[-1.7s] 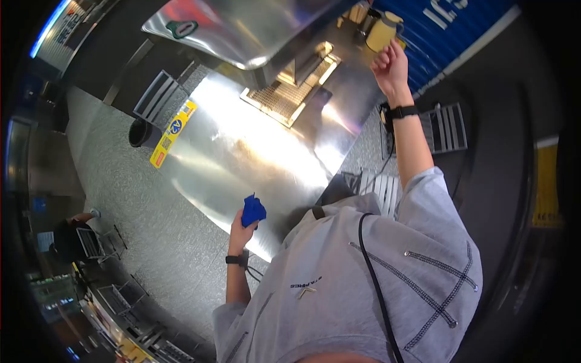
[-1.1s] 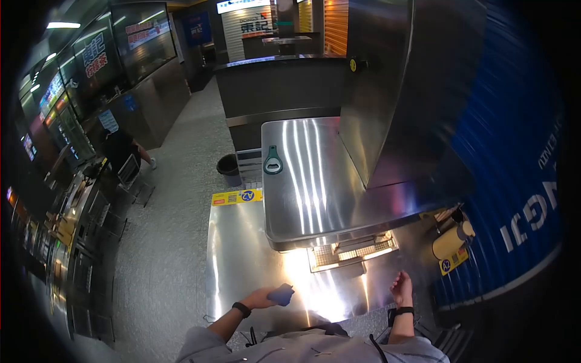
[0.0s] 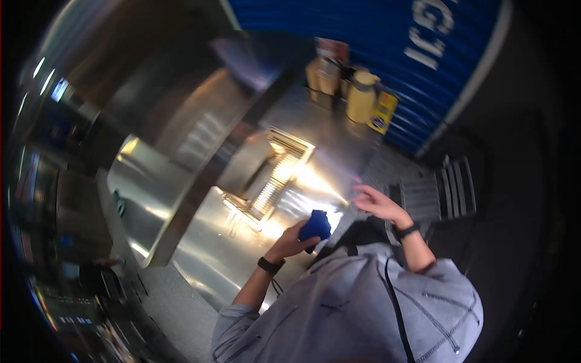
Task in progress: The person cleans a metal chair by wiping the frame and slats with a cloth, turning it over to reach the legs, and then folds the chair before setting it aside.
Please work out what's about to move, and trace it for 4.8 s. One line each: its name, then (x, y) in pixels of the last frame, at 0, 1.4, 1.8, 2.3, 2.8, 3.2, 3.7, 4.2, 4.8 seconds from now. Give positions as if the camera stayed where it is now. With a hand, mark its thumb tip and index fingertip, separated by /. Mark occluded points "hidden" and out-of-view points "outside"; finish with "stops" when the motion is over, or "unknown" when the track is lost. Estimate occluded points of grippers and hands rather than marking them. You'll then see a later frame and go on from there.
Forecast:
blue cleaning cloth: (315, 229) (290, 263) (238, 330) outside (323, 244) (434, 186) (459, 210) (445, 220) (439, 217)
left hand: (319, 240)/(315, 226) (290, 272)/(282, 263) (239, 337)/(230, 332) outside (328, 246)/(318, 243) (439, 192)/(433, 187) (414, 181)/(412, 183) (404, 197)/(401, 190) (389, 206)/(387, 201)
right hand: (358, 204)/(353, 190) (400, 206)/(394, 197) (379, 209)/(374, 205) (366, 217)/(363, 214) (389, 202)/(381, 195) (434, 182)/(425, 174) (464, 205)/(465, 206) (449, 216)/(454, 216) (444, 213)/(454, 212)

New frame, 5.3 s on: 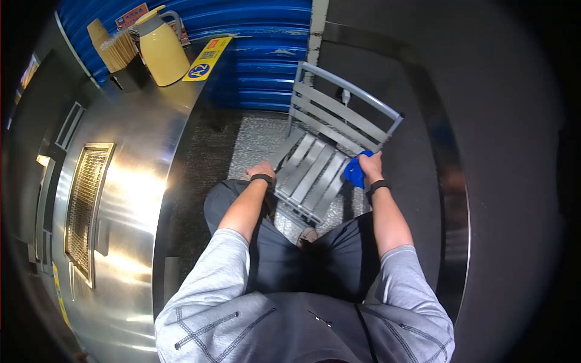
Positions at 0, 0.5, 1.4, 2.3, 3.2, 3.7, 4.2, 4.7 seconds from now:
blue cleaning cloth: (357, 170) (361, 199) (324, 244) (379, 205) (349, 257) (353, 209) (340, 183) (332, 257)
grey slatted metal folding chair: (325, 145) (336, 166) (306, 200) (325, 223) (320, 224) (326, 222) (320, 229) (311, 218)
left hand: (270, 182)/(265, 170) (291, 166)/(283, 148) (342, 171)/(328, 132) (370, 248)/(363, 198) (338, 144)/(328, 129) (328, 116)/(342, 121) (333, 134)/(330, 130) (322, 138)/(311, 127)
right hand: (362, 158)/(381, 150) (368, 189)/(385, 183) (325, 234)/(340, 216) (388, 200)/(390, 175) (342, 257)/(356, 242) (349, 206)/(362, 193) (329, 175)/(340, 166) (322, 241)/(321, 237)

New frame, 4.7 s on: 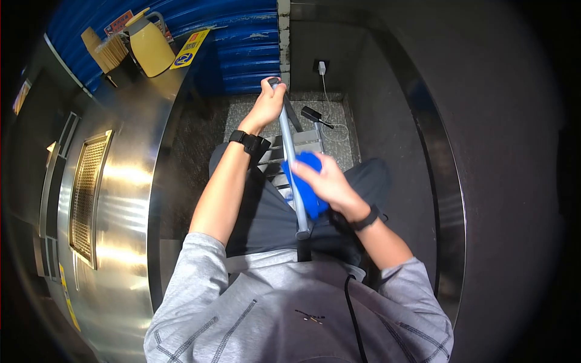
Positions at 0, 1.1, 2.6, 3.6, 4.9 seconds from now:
blue cleaning cloth: (307, 181) (295, 142) (294, 100) (309, 88) (305, 136)
grey slatted metal folding chair: (290, 163) (289, 171) (306, 115) (315, 114) (305, 149)
left hand: (285, 83)/(278, 80) (275, 79)/(275, 81) (280, 72)/(275, 69) (298, 65)/(295, 63) (296, 89)/(291, 78)
right hand: (293, 163)/(294, 164) (283, 125)/(285, 128) (296, 88)/(294, 96) (303, 86)/(306, 82) (300, 131)/(298, 134)

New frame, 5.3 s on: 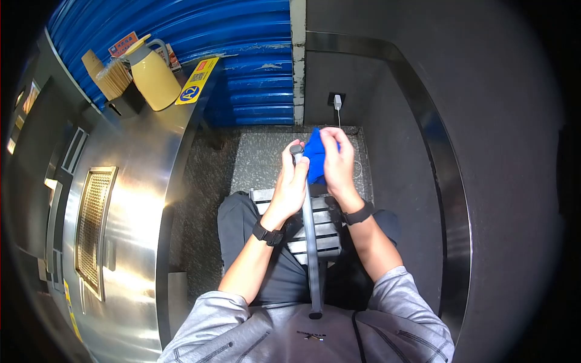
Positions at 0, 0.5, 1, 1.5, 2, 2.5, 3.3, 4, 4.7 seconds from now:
blue cleaning cloth: (315, 156) (304, 180) (295, 184) (295, 174) (299, 177) (299, 175) (300, 177) (303, 187) (337, 177)
grey slatted metal folding chair: (307, 229) (287, 227) (277, 211) (294, 195) (301, 199) (301, 200) (305, 200) (307, 200) (295, 210)
left hand: (303, 160)/(297, 141) (280, 165)/(277, 146) (244, 165)/(249, 156) (245, 155)/(252, 150) (249, 151)/(255, 145) (248, 152)/(254, 145) (249, 150)/(256, 142) (248, 150)/(258, 142) (259, 158)/(253, 143)
right hand: (323, 133)/(318, 137) (307, 159)/(308, 164) (295, 163)/(298, 166) (294, 157)/(297, 160) (299, 158)/(302, 161) (298, 172)/(304, 164) (294, 185)/(300, 169) (310, 173)/(311, 176) (345, 164)/(343, 163)

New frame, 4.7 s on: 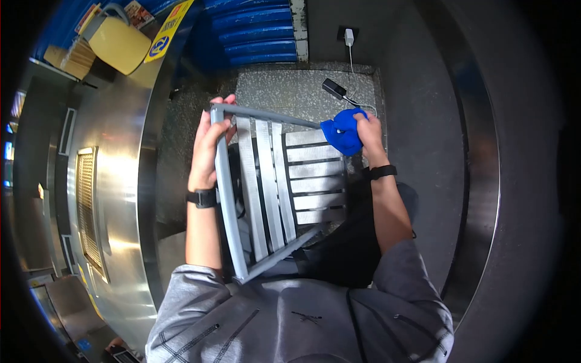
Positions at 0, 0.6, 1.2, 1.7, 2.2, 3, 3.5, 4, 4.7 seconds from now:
blue cleaning cloth: (343, 131) (335, 132) (231, 239) (272, 225) (278, 224) (286, 195) (300, 196) (304, 207) (303, 188)
grey slatted metal folding chair: (283, 180) (286, 177) (256, 195) (256, 195) (256, 195) (286, 135) (282, 148) (282, 161) (279, 163)
left hand: (226, 120)/(222, 99) (173, 114)/(179, 101) (153, 96)/(161, 93) (159, 93)/(167, 86) (173, 94)/(183, 93) (295, 146)/(293, 129) (307, 146)/(304, 124) (303, 149)/(302, 136) (298, 150)/(301, 138)
right hand: (353, 115)/(351, 113) (335, 121)/(341, 112) (225, 249)/(221, 234) (274, 241)/(271, 221) (286, 234)/(279, 219) (280, 195)/(290, 179) (296, 190)/(298, 179) (305, 187)/(299, 191) (303, 168)/(302, 174)

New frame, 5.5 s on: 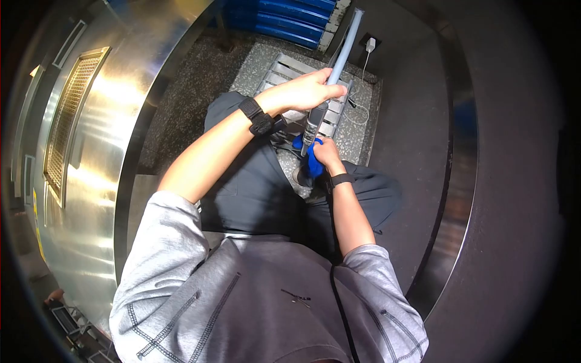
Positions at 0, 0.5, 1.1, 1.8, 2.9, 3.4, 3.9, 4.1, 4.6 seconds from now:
blue cleaning cloth: (313, 159) (308, 168) (300, 164) (348, 154) (350, 133) (354, 114) (357, 120) (349, 108) (353, 93)
grey slatted metal folding chair: (310, 98) (315, 90) (315, 95) (314, 96) (287, 88) (289, 89) (286, 90) (284, 89) (281, 94)
left hand: (345, 90)/(338, 88) (363, 99)/(350, 82) (369, 103)/(351, 81) (348, 94)/(338, 84) (272, 50)/(263, 49) (285, 38)/(282, 36) (292, 114)/(284, 90) (297, 137)/(287, 104) (298, 139)/(289, 104)
right hand: (316, 142)/(314, 141) (318, 153)/(317, 154) (308, 151)/(302, 150) (367, 139)/(354, 132) (367, 122)/(357, 117) (366, 104)/(361, 100) (358, 109)/(365, 109) (350, 100)/(356, 99) (353, 79)/(353, 81)

